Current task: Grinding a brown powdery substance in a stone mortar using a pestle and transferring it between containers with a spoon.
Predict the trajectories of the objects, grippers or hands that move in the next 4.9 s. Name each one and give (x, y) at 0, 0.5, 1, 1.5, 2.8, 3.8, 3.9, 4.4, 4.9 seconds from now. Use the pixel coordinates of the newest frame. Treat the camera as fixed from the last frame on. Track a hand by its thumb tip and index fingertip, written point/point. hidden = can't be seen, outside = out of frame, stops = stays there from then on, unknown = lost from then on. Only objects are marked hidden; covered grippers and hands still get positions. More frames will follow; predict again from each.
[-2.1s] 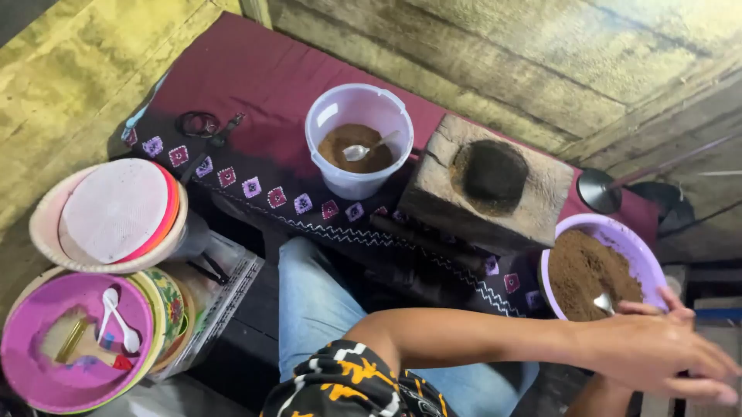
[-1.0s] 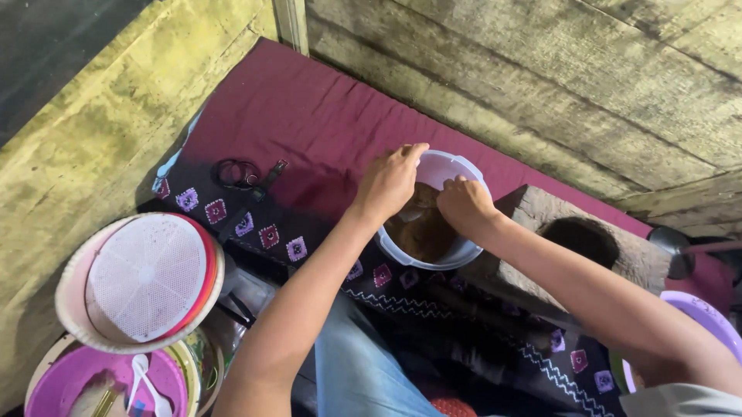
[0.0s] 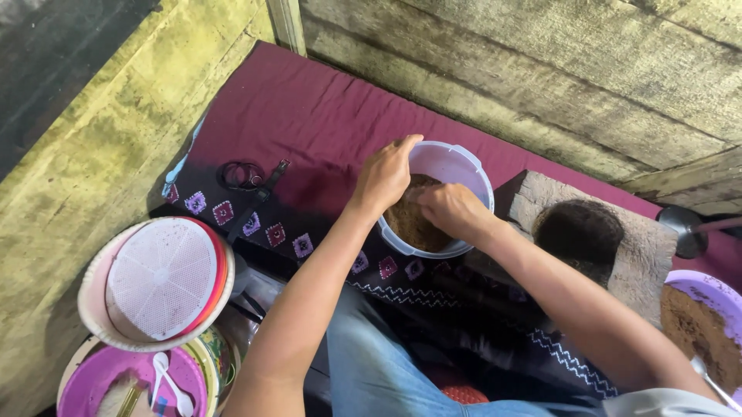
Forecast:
right hand: (419, 210)/(428, 212) (455, 204)/(454, 204) (435, 192)/(433, 192) (449, 208)/(452, 208) (451, 194)/(450, 189) (425, 211)/(413, 180) (427, 220)/(411, 192) (440, 198)/(432, 188) (452, 200)/(456, 192)

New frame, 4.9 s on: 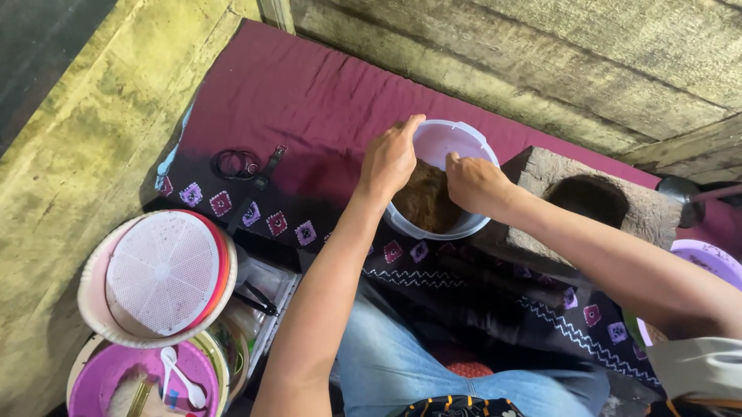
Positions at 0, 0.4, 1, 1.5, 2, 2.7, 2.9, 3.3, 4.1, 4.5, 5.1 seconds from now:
small metal spoon: hidden hidden hidden (439, 184) (521, 187) (599, 224) (647, 215) (505, 187) (423, 184) (441, 176) (476, 174)
left hand: (403, 140)/(423, 119) (403, 139)/(423, 118) (403, 138)/(423, 119) (406, 137)/(422, 119) (429, 137)/(432, 116) (604, 201)/(610, 184) (608, 192)/(614, 174) (482, 139)/(491, 118) (411, 135)/(426, 112) (407, 144)/(417, 121) (435, 138)/(438, 132)
right hand: (455, 181)/(458, 172) (450, 176)/(449, 167) (446, 178)/(452, 179) (457, 177)/(458, 176) (569, 187)/(561, 193) (611, 238)/(613, 233) (675, 242)/(664, 232) (538, 192)/(538, 188) (438, 175)/(435, 174) (457, 168)/(454, 169) (512, 170)/(509, 178)

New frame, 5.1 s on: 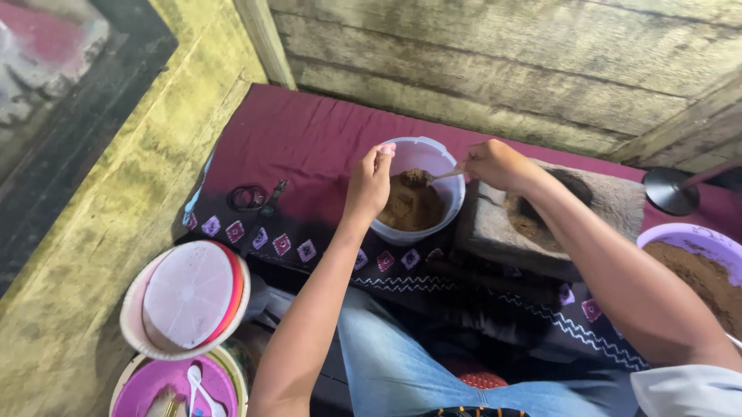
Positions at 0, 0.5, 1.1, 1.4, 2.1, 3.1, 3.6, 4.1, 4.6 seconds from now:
small metal spoon: (436, 177) (567, 202) (559, 192) (441, 186) (405, 205) (504, 179) (556, 205) (475, 185) (460, 185)
left hand: (388, 148)/(396, 145) (524, 149)/(531, 153) (515, 152)/(522, 138) (420, 141)/(422, 130) (387, 143)/(393, 130) (461, 149)/(472, 156) (561, 157)/(563, 147) (427, 133)/(435, 121) (382, 138)/(393, 125)
right hand: (465, 169)/(466, 178) (605, 202)/(595, 202) (592, 201)/(589, 199) (470, 185)/(469, 179) (415, 192)/(416, 194) (548, 170)/(541, 177) (578, 218)/(577, 215) (509, 188)/(510, 183) (415, 196)/(424, 203)

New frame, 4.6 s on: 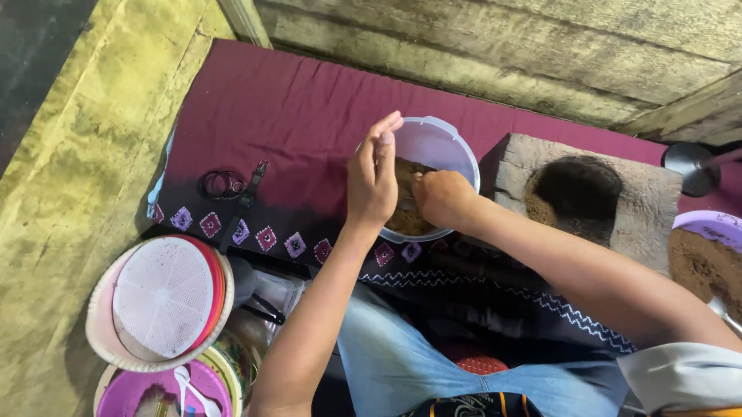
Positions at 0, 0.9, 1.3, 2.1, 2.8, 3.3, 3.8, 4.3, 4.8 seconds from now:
small metal spoon: (464, 178) (440, 175) (525, 177) (569, 173) (404, 208) (405, 205) (423, 184) (579, 198) (572, 182)
left hand: (385, 132)/(397, 112) (380, 150)/(391, 143) (492, 144)/(505, 154) (513, 149)/(523, 131) (375, 131)/(394, 113) (370, 135)/(389, 118) (367, 139)/(386, 127) (585, 184)/(590, 174) (517, 170)/(526, 151)
right hand: (417, 185)/(426, 191) (477, 169)/(472, 174) (599, 177)/(584, 182) (631, 200)/(632, 193) (414, 189)/(420, 196) (417, 190)/(423, 188) (454, 172)/(450, 171) (643, 209)/(634, 203) (629, 213)/(627, 206)

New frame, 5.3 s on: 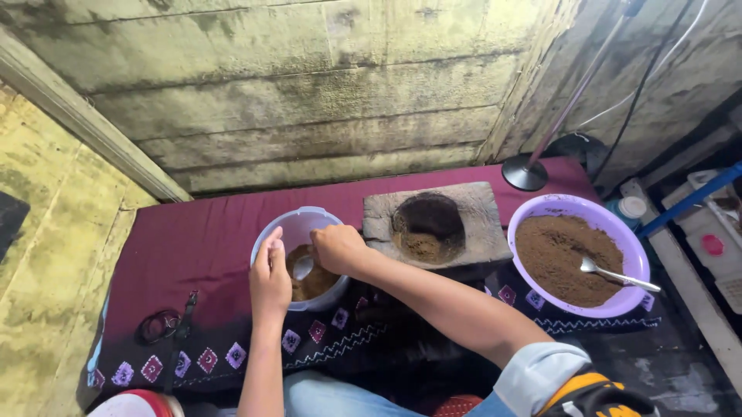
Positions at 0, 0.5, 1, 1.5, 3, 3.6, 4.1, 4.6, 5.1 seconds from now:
long dark pestle: hidden hidden hidden hidden (475, 275) (507, 214) (457, 191) (459, 179) (458, 174)
left hand: (276, 242)/(280, 228) (368, 233)/(372, 205) (479, 247)/(467, 203) (433, 300)/(438, 283) (415, 230)/(405, 213) (383, 210)/(378, 190) stops
right hand: (316, 248)/(319, 243) (364, 256)/(348, 214) (519, 197)/(462, 188) (499, 285)/(489, 272) (451, 269)/(456, 272) (525, 201)/(509, 216) (470, 158)/(477, 175) (479, 143)/(485, 157) (471, 146)/(474, 161)

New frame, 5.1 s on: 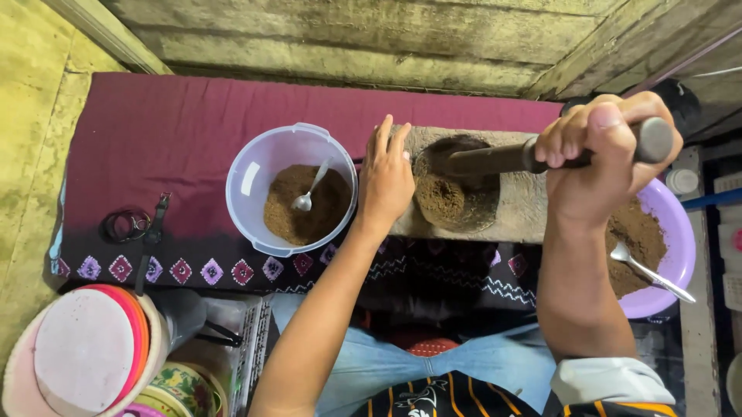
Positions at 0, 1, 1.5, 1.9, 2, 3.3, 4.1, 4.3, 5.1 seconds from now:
long dark pestle: (545, 153) (534, 173) (501, 178) (520, 161) (519, 158) (520, 182) (481, 175) (544, 164) (500, 177)
right hand: (585, 114)/(580, 141) (565, 140)/(564, 166) (515, 144)/(516, 172) (544, 130)/(534, 159) (530, 130)/(520, 156) (544, 154)/(545, 180) (493, 139)/(491, 166) (566, 143)/(560, 164) (516, 140)/(513, 170)

